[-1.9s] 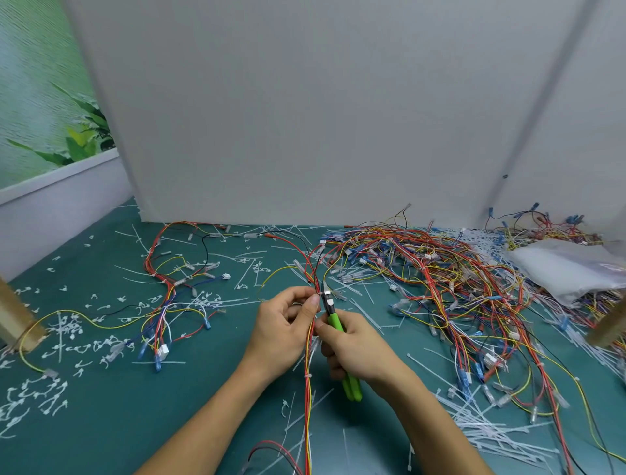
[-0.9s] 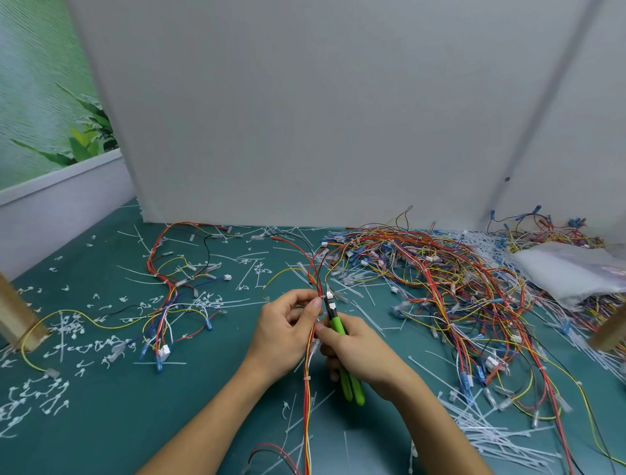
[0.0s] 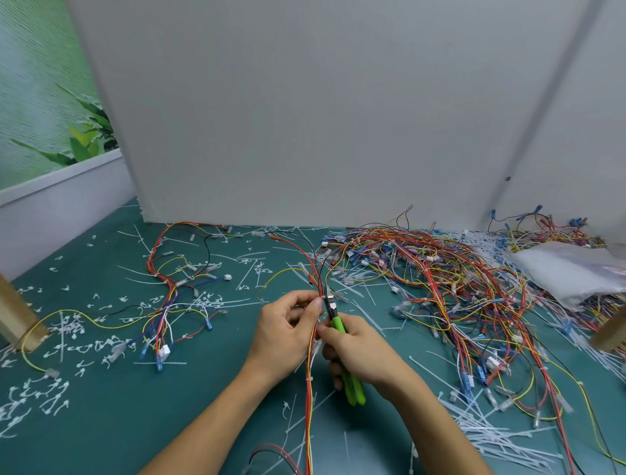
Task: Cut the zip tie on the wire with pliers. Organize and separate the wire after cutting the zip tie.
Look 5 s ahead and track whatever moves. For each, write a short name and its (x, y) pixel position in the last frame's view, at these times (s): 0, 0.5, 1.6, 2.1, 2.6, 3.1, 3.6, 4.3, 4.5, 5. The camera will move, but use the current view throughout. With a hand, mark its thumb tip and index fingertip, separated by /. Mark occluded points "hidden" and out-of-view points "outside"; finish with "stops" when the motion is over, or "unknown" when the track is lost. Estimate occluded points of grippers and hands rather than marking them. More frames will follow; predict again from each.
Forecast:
green-handled cutting pliers: (339, 331) (339, 330) (374, 315) (339, 325) (345, 322) (355, 327) (358, 341) stops
red and yellow wire harness: (308, 374) (309, 372) (307, 369) (310, 368) (312, 367) (314, 362) (324, 356) (331, 279) (356, 271) (371, 263)
left hand: (318, 303)/(322, 298) (318, 301)/(320, 295) (311, 295)/(313, 291) (311, 295)/(314, 291) (310, 294)/(313, 293) (303, 290)/(313, 292) (302, 286)/(308, 286) (259, 269)/(260, 270) (287, 278)/(291, 270) (321, 292)/(325, 276)
right hand: (316, 325)/(322, 339) (315, 325)/(322, 338) (354, 305)/(349, 305) (317, 329)/(318, 333) (323, 315)/(327, 330) (341, 317)/(353, 307) (329, 326)/(344, 327) (340, 286)/(329, 303) (382, 276)/(365, 275) (399, 275)/(383, 271)

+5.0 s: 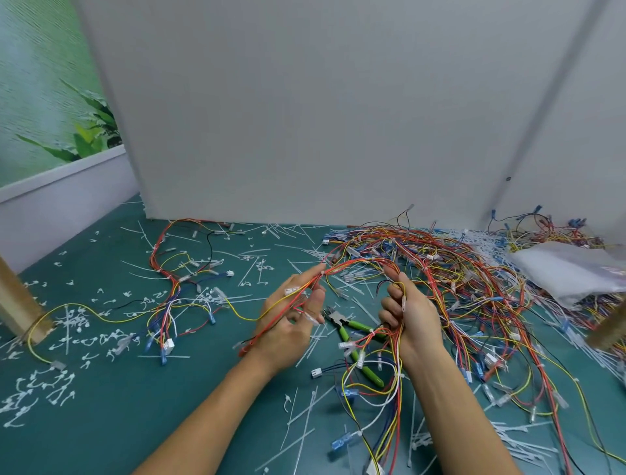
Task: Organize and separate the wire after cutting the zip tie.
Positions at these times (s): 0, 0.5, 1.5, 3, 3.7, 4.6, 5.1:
red and yellow wire harness: (372, 261) (364, 260) (322, 287) (308, 268) (295, 274) (306, 260) (305, 267)
left hand: (323, 288)/(327, 272) (307, 278)/(309, 280) (303, 278)/(310, 281) (301, 281)/(320, 281) (315, 286)/(320, 290) (331, 295)/(335, 318) (324, 297)/(325, 319)
right hand: (399, 273)/(384, 269) (382, 270)/(368, 268) (336, 295)/(325, 306) (334, 297)/(331, 282) (316, 313)/(319, 288) (336, 292)/(337, 283) (347, 287)/(337, 282)

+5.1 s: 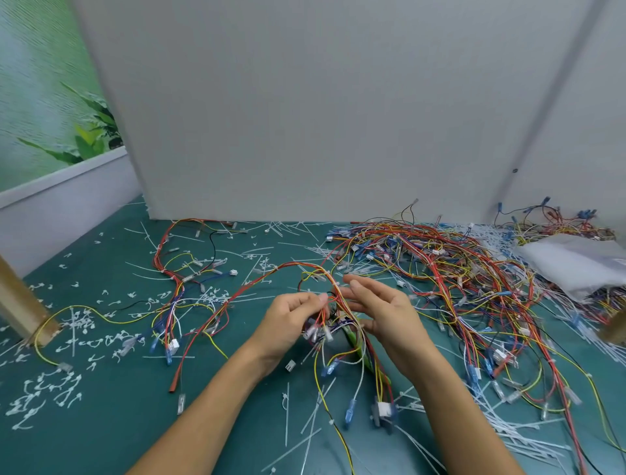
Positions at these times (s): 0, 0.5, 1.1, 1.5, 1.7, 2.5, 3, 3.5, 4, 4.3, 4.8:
red and yellow wire harness: (308, 264) (307, 262) (305, 259) (306, 258) (306, 260) (305, 256) (326, 261) (327, 261) (326, 260) (329, 261) (323, 261)
left hand: (329, 295)/(330, 318) (315, 279)/(321, 303) (318, 295)/(331, 298) (322, 298)/(331, 295) (324, 302)/(328, 288) (305, 276)/(315, 266) (332, 295)/(337, 305) (318, 286)/(315, 263) (326, 290)/(326, 271) (321, 294)/(324, 273) (317, 290)/(310, 275)
right hand: (351, 284)/(341, 280) (336, 294)/(335, 297) (342, 299)/(337, 303) (345, 296)/(340, 302) (346, 295)/(340, 296) (349, 296)/(339, 294) (372, 279)/(365, 279) (380, 276)/(365, 270) (371, 286)/(367, 272) (383, 287)/(380, 270) (369, 291)/(360, 275)

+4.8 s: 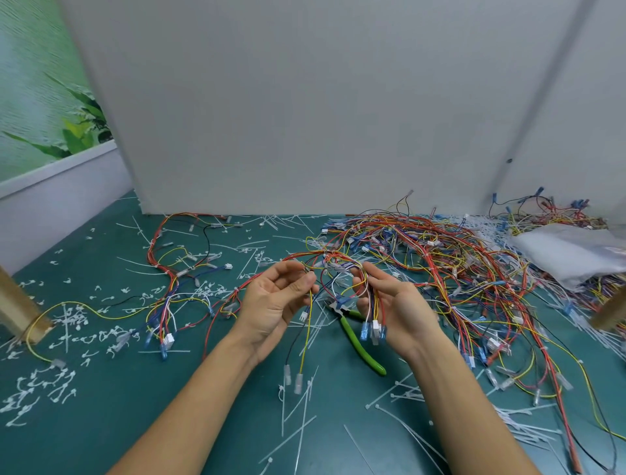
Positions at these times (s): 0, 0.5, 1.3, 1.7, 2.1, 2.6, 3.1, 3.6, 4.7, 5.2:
red and yellow wire harness: (318, 253) (309, 255) (352, 206) (337, 241) (359, 255) (344, 252) (341, 219) (335, 181) (319, 202) (324, 199)
left hand: (311, 282)/(304, 268) (326, 286)/(316, 281) (283, 268)/(283, 270) (234, 243)/(249, 240) (306, 272)/(308, 275) (294, 268)/(302, 268) (294, 272)/(309, 268) (281, 291)/(303, 261) (268, 284)/(272, 237) (279, 281)/(282, 243)
right hand: (364, 283)/(356, 266) (314, 315)/(323, 300) (413, 255)/(406, 239) (422, 263)/(415, 248) (420, 260)/(423, 240) (423, 251)/(417, 234) (400, 255)/(398, 233) (378, 261)/(381, 235) (398, 264)/(384, 247) (394, 261)/(387, 243)

